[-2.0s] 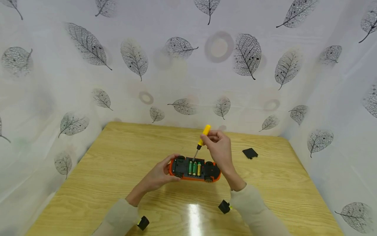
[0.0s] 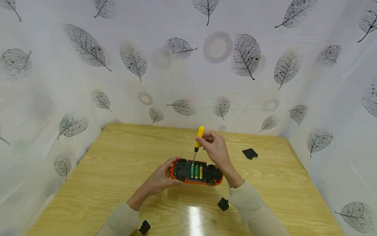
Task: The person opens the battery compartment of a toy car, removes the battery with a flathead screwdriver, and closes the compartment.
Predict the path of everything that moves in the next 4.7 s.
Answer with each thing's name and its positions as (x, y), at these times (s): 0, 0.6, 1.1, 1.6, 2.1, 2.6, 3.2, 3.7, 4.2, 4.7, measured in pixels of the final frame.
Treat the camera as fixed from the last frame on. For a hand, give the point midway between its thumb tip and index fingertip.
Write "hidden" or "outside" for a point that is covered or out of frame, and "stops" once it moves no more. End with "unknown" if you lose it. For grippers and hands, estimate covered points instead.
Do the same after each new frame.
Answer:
orange toy car: (197, 172) (197, 173) (197, 171) (195, 167) (194, 166) stops
yellow-handled flathead screwdriver: (198, 143) (198, 143) (203, 140) (208, 144) (208, 147) (206, 148) (205, 152) (206, 157) (207, 162) (207, 167)
green AA battery: (193, 171) (193, 171) (192, 170) (191, 166) stops
right hand: (198, 138) (198, 138) (204, 134) (209, 139) (209, 145) (206, 147) (205, 152) (206, 157) (206, 163) (205, 167)

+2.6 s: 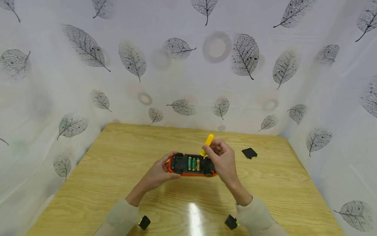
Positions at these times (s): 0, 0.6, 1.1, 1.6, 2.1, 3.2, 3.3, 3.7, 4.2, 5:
yellow-handled flathead screwdriver: (206, 147) (204, 152) (205, 156) (206, 161) (206, 166) (207, 174) (207, 174) (208, 172) (211, 165) (215, 154)
right hand: (205, 147) (204, 151) (205, 156) (205, 162) (204, 167) (205, 174) (205, 174) (206, 172) (212, 166) (217, 153)

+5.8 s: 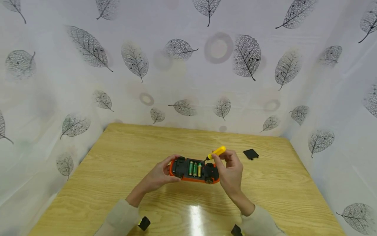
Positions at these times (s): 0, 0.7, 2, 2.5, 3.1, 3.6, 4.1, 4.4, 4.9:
yellow-handled flathead screwdriver: (214, 155) (210, 151) (208, 146) stops
right hand: (215, 155) (212, 150) (209, 142) (208, 141) stops

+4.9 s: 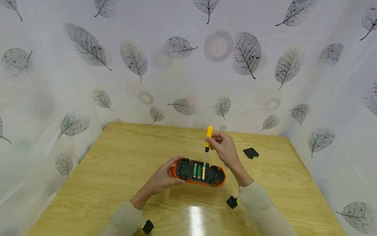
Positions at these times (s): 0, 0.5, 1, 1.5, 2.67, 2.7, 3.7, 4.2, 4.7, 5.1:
yellow-handled flathead screwdriver: (208, 144) (208, 144) (208, 144) (210, 143) (239, 143) (239, 143) (239, 155) (236, 158) stops
right hand: (208, 139) (206, 138) (207, 138) (211, 136) (240, 138) (241, 139) (239, 150) (236, 152) stops

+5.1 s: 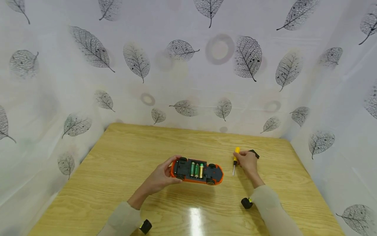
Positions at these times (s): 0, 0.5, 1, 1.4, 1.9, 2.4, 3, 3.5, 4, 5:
right hand: (235, 155) (233, 154) (233, 155) (233, 154) (237, 150) (228, 147) (216, 151) (204, 157) (198, 162) (194, 166)

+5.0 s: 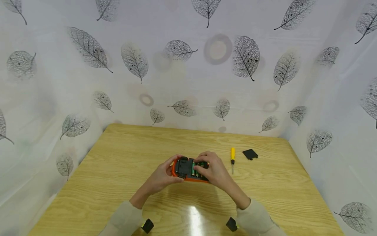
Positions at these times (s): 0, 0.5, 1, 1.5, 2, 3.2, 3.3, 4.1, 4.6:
green AA battery: (193, 168) (194, 169) (194, 168) (195, 168) (201, 161) (255, 155) (258, 156) (259, 165) (254, 168)
right hand: (193, 166) (194, 165) (192, 165) (192, 167) (203, 159) (256, 151) (259, 151) (258, 159) (253, 163)

